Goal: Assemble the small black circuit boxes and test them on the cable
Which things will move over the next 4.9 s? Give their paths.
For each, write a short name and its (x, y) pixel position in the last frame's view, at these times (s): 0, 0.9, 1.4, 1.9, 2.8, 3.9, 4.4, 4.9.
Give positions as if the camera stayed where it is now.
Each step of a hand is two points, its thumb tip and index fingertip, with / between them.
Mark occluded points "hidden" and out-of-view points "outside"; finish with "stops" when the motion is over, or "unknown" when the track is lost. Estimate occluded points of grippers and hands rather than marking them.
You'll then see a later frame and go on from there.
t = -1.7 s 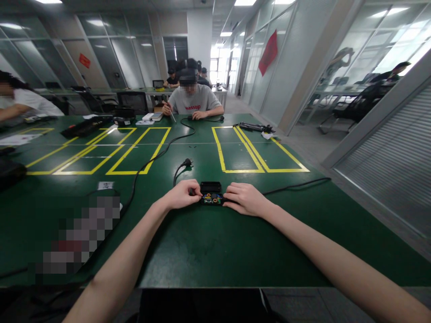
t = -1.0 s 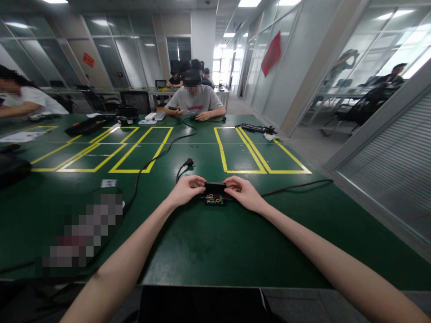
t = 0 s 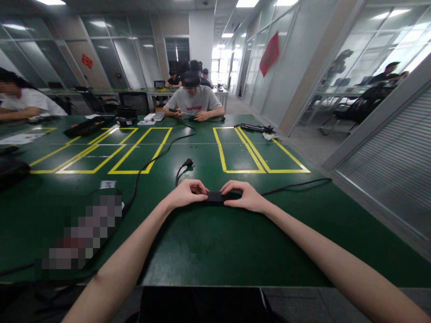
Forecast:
black plastic box lid: (214, 196) (216, 198) (217, 197) (219, 197) (267, 153) (292, 159) (287, 162) (289, 166)
black plastic box base: (214, 203) (215, 204) (217, 202) (219, 201) (268, 156) (290, 161) (278, 169) (278, 169)
circuit board on black power cable: (214, 200) (216, 201) (217, 199) (219, 198) (267, 154) (292, 160) (280, 167) (280, 167)
left hand: (207, 197)/(206, 195) (210, 209)/(215, 196) (214, 205)/(215, 198) (215, 204)/(218, 193) (215, 202)/(219, 196) (216, 202)/(217, 201) stops
right hand: (223, 203)/(222, 197) (218, 208)/(217, 200) (218, 207)/(217, 200) (220, 205)/(218, 198) (272, 153)/(278, 161) (290, 161)/(296, 162) (290, 161)/(285, 165) (277, 167)/(285, 167)

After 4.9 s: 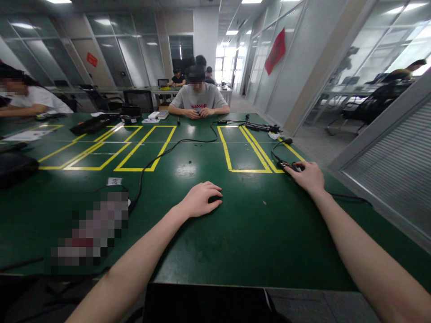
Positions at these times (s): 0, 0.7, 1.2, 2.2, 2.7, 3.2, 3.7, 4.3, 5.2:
black plastic box lid: (296, 166) (293, 164) (274, 170) (223, 185) stops
black plastic box base: (284, 168) (284, 168) (269, 177) (219, 206) (224, 210) (224, 210) (224, 210) (224, 210) (223, 199)
circuit board on black power cable: (286, 166) (288, 165) (270, 174) (223, 197) (223, 199) (222, 196) (220, 194) (222, 203) (221, 194)
left hand: (221, 202)/(223, 200) (221, 202)/(223, 200) (221, 202)/(223, 200) (226, 217)/(226, 188) (215, 200)/(217, 195) (211, 197)/(213, 196) (210, 195)/(214, 190) (213, 202)/(212, 202) (207, 196)/(210, 198)

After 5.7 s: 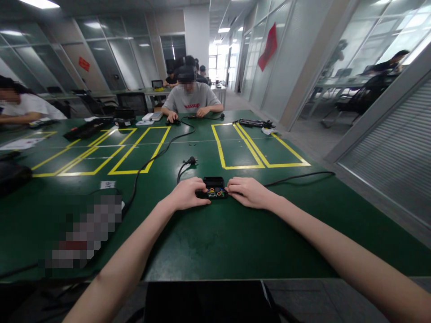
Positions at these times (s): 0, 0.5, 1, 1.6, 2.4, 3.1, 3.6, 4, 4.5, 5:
black plastic box lid: (213, 181) (213, 183) (214, 183) (214, 185) (218, 192) (220, 192) (221, 191) (223, 190) (240, 164) (272, 156)
black plastic box base: (215, 196) (214, 198) (215, 198) (215, 199) (218, 197) (221, 197) (221, 195) (224, 195) (240, 167) (272, 160)
circuit board on black power cable: (215, 192) (215, 194) (215, 194) (215, 196) (218, 195) (221, 194) (221, 193) (224, 192) (240, 165) (273, 158)
left hand: (209, 203)/(204, 197) (213, 204)/(211, 178) (213, 204)/(214, 176) (213, 203)/(214, 181) (217, 202)/(219, 191) (220, 199)/(220, 192) (218, 198)/(218, 190) (217, 197)/(220, 189) (216, 192)/(222, 175) (216, 197)/(219, 192)
right hand: (228, 193)/(228, 197) (222, 186)/(221, 182) (223, 187)/(218, 178) (223, 191)/(220, 180) (224, 200)/(218, 191) (222, 199)/(220, 194) (223, 199)/(218, 191) (223, 200)/(222, 190) (245, 162)/(251, 167) (271, 157)/(280, 159)

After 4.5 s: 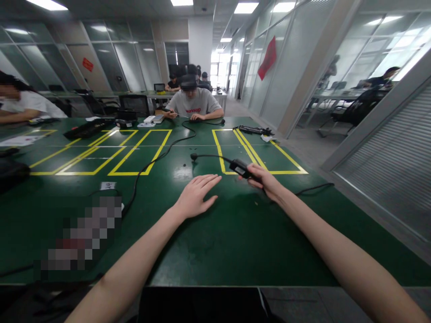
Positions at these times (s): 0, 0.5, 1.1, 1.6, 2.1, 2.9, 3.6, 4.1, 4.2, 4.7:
black plastic box lid: (240, 170) (271, 163) (272, 166) (279, 164) (280, 167) (282, 166) (238, 176) (215, 199) (213, 197) (210, 197)
black plastic box base: (240, 172) (271, 166) (272, 169) (272, 170) (272, 170) (272, 170) (229, 181) (217, 211) stops
circuit board on black power cable: (240, 170) (272, 164) (272, 168) (274, 168) (274, 168) (280, 169) (239, 181) (218, 205) (219, 201) (220, 207)
left hand: (215, 196)/(222, 180) (215, 202)/(218, 197) (215, 201)/(218, 197) (216, 202)/(219, 197) (216, 202)/(219, 197) (216, 202)/(219, 197) (217, 198)/(220, 193) (224, 221)/(222, 198) (223, 220)/(222, 194) (218, 203)/(218, 196)
right hand: (245, 167)/(250, 172) (270, 163)/(278, 166) (269, 169)/(276, 168) (284, 162)/(281, 164) (270, 168)/(278, 165) (286, 160)/(286, 159) (235, 186)/(234, 182) (219, 209)/(214, 203) (219, 204)/(216, 198) (216, 215)/(212, 202)

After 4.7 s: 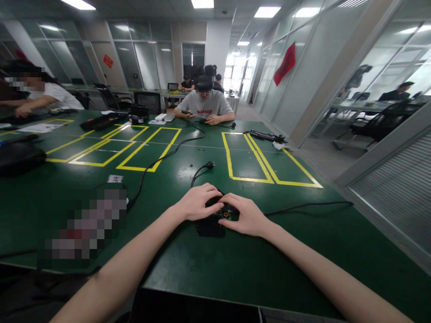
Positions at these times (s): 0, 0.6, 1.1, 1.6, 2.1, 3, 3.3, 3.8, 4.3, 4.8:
black plastic box lid: (215, 201) (218, 191) stops
black plastic box base: (211, 230) (211, 230) (211, 230) (211, 230) (211, 230) (219, 208) stops
circuit board on black power cable: (225, 213) (220, 207) (219, 202) (219, 199) (222, 208) (219, 204) stops
left hand: (223, 208)/(223, 201) (212, 207)/(213, 199) (211, 204)/(212, 201) (214, 201)/(207, 199) (217, 212)/(212, 210) (211, 206)/(208, 205) (210, 205)/(207, 205) (208, 204)/(208, 206) (208, 205)/(207, 206) (205, 198)/(208, 200)
right hand: (220, 220)/(216, 206) (223, 215)/(219, 201) (220, 208)/(218, 199) (234, 199)/(234, 204) (232, 211)/(233, 210) (232, 207)/(228, 206) (232, 206)/(229, 204) (232, 204)/(227, 204) (232, 208)/(232, 210) (233, 202)/(230, 206)

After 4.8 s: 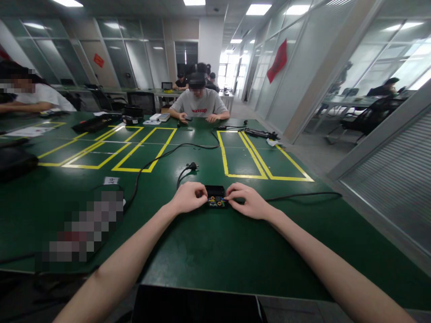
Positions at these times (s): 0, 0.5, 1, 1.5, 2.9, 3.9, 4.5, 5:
black plastic box lid: (215, 190) (216, 192) (217, 192) (217, 196) (219, 198) (286, 159) (280, 172) (287, 171)
black plastic box base: (217, 205) (216, 207) (216, 207) (216, 207) (219, 203) (286, 162) (279, 175) (280, 177)
circuit board on black power cable: (217, 202) (216, 204) (216, 204) (216, 204) (219, 201) (287, 161) (280, 174) (281, 174)
left hand: (202, 197)/(204, 199) (206, 193)/(207, 188) (208, 193)/(208, 189) (206, 200)/(207, 195) (219, 206)/(216, 200) (221, 210)/(223, 205) stops
right hand: (229, 200)/(226, 203) (224, 192)/(221, 188) (225, 193)/(221, 187) (226, 200)/(227, 197) (222, 206)/(222, 201) (279, 162)/(288, 165) (278, 175)/(283, 173) (291, 169)/(288, 169)

